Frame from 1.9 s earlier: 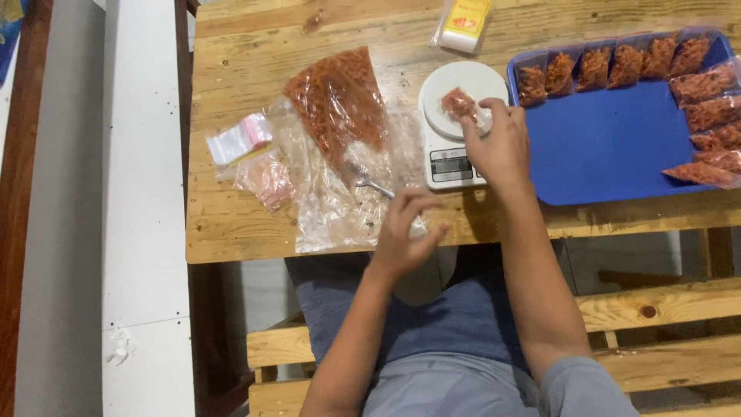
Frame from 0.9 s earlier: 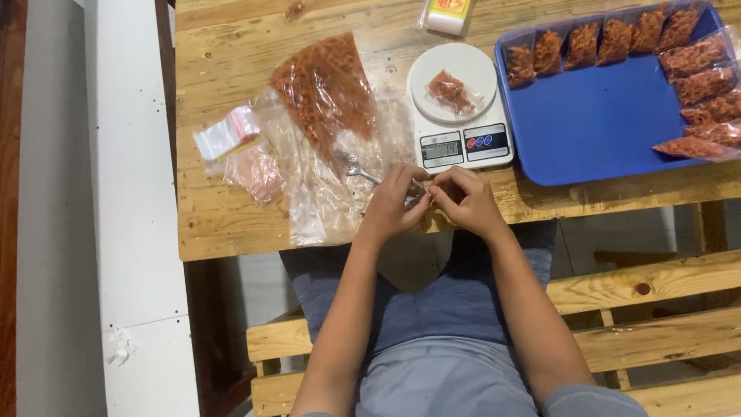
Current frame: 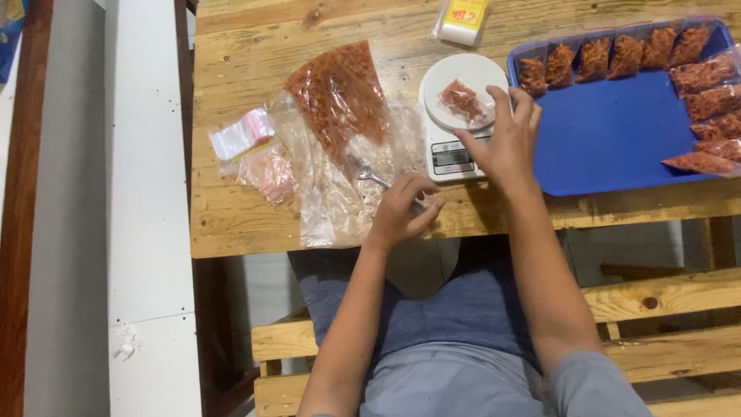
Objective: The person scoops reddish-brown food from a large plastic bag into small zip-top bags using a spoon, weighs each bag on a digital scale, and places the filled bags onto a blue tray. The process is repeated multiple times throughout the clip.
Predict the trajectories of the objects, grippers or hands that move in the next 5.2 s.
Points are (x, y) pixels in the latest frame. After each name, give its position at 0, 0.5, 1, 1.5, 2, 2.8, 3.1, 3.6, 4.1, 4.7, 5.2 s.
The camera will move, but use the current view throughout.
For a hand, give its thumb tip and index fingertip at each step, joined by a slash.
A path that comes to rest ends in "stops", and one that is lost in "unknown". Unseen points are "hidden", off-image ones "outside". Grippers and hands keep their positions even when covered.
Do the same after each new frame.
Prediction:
small zip-top bag of reddish food: (462, 102) (465, 126) (329, 193) (320, 189) (330, 195) (340, 199) (341, 198) (345, 199) (339, 199) (414, 198) (476, 95)
metal spoon: (376, 180) (376, 180) (380, 181) (383, 183) (399, 173) (413, 167) (426, 175) (377, 203) (405, 182) (376, 173) (376, 173)
left hand: (444, 201)/(440, 190) (438, 202)/(420, 179) (345, 192)/(330, 164) (318, 190)/(309, 165) (346, 204)/(323, 165) (366, 201)/(342, 176) (366, 200)/(343, 172) (374, 205)/(348, 172) (367, 203)/(340, 173) (427, 199)/(393, 158) (408, 198)/(392, 172)
right hand: (461, 134)/(491, 92) (474, 128)/(475, 115) (406, 200)/(409, 182) (402, 204)/(409, 194) (405, 184)/(403, 183) (434, 179)/(429, 181) (467, 188)/(463, 192) (426, 223)/(419, 227) (458, 193)/(451, 198) (401, 208)/(403, 184) (480, 104)/(472, 92)

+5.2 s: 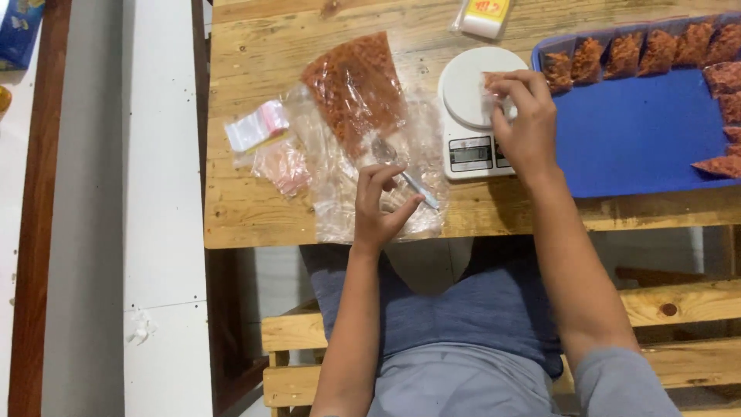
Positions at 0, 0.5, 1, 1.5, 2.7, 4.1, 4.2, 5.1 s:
small zip-top bag of reddish food: (496, 90) (485, 93) (485, 93) (485, 93) (332, 182) (354, 200) (355, 200) (361, 204)
metal spoon: (405, 176) (405, 176) (405, 176) (405, 176) (394, 177) (423, 177) (426, 182) (393, 208)
left hand: (421, 196)/(405, 169) (426, 201)/(417, 192) (423, 200)/(417, 191) (418, 197)/(415, 191) (340, 186)/(329, 165) (379, 204)/(361, 176) (382, 205)/(363, 176) (390, 211)/(370, 177)
right hand: (499, 100)/(491, 88) (421, 203)/(419, 192) (416, 210)/(414, 202) (435, 180)/(437, 170) (415, 212)/(423, 192) (483, 185)/(477, 189) (495, 189)/(487, 195) (440, 216)/(432, 221)

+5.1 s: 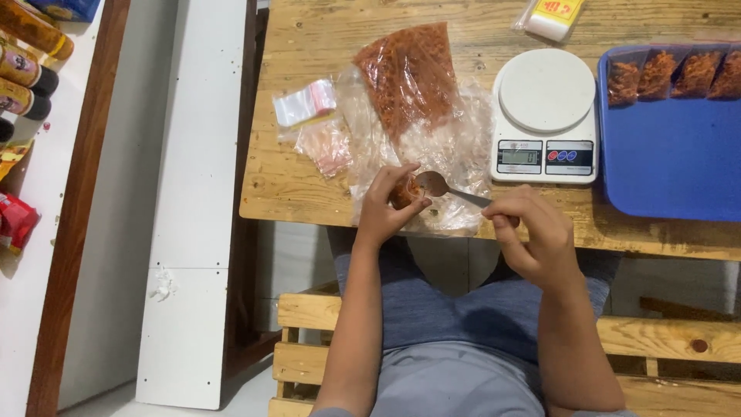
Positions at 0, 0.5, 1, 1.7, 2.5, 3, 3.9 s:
small zip-top bag of reddish food: (405, 192) (402, 192) (406, 197) (507, 156) (543, 111) (543, 111) (476, 191)
metal spoon: (460, 195) (473, 168) (438, 160) stops
left hand: (433, 203)/(418, 166) (432, 204)/(415, 167) (436, 207)/(420, 171) (467, 211)/(449, 170) (489, 211)/(486, 194) (497, 202)/(498, 192) (495, 211)/(465, 160)
right hand: (495, 212)/(485, 217) (508, 180)/(497, 182) (449, 198)/(462, 164) (506, 162)/(513, 147) (501, 197)/(507, 184) (490, 209)/(490, 195) (488, 181)/(494, 171)

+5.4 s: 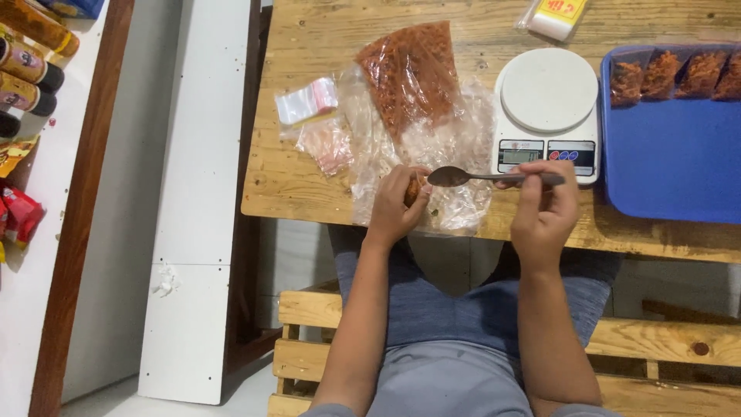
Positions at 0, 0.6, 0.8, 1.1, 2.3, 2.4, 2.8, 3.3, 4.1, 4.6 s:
small zip-top bag of reddish food: (412, 190) (416, 194) (418, 198) (417, 196) (419, 191) (419, 192) (423, 189) (425, 188) (419, 191) (470, 195)
metal spoon: (489, 177) (474, 174) (473, 165) (474, 169) (479, 165) (479, 167) (480, 165) (478, 169) (448, 155) (448, 155)
left hand: (434, 186)/(427, 182) (437, 192)/(428, 184) (436, 199)/(434, 179) (426, 203)/(433, 174) (423, 199)/(431, 154) (422, 199)/(429, 155) (425, 195)/(426, 149) (423, 196)/(425, 149) (446, 204)/(423, 160) (491, 216)/(470, 162)
right hand: (532, 169)/(518, 172) (503, 165)/(491, 169) (506, 147)/(491, 153) (508, 148)/(495, 154) (523, 149)/(513, 149) (520, 148)/(507, 149) (521, 149)/(508, 147) (510, 154)/(504, 151) (465, 176)/(488, 142) (489, 203)/(482, 187)

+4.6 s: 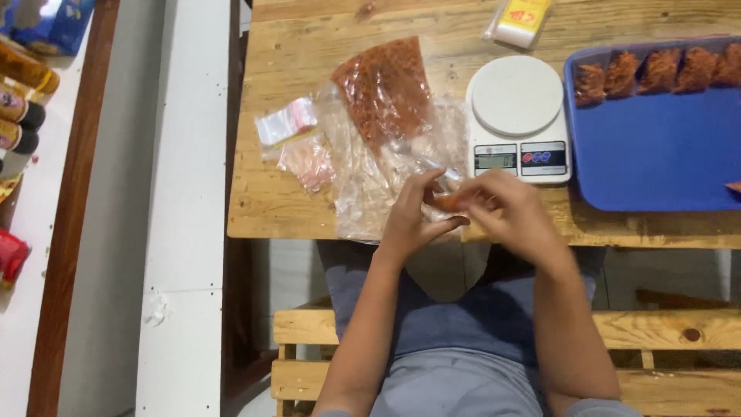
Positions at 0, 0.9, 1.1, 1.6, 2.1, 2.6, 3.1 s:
small zip-top bag of reddish food: (447, 202) (513, 109) (513, 109) (513, 109) (526, 123) (671, 159) outside
left hand: (468, 221)/(443, 170) (484, 216)/(478, 206) (482, 216)/(477, 205) (485, 214)/(481, 207) (499, 202)/(498, 176) (670, 174)/(646, 174) outside
right hand: (465, 209)/(456, 194) (482, 200)/(476, 195) (484, 200)/(477, 195) (504, 168)/(504, 154) (524, 129)/(515, 125) (671, 161)/(678, 136) outside

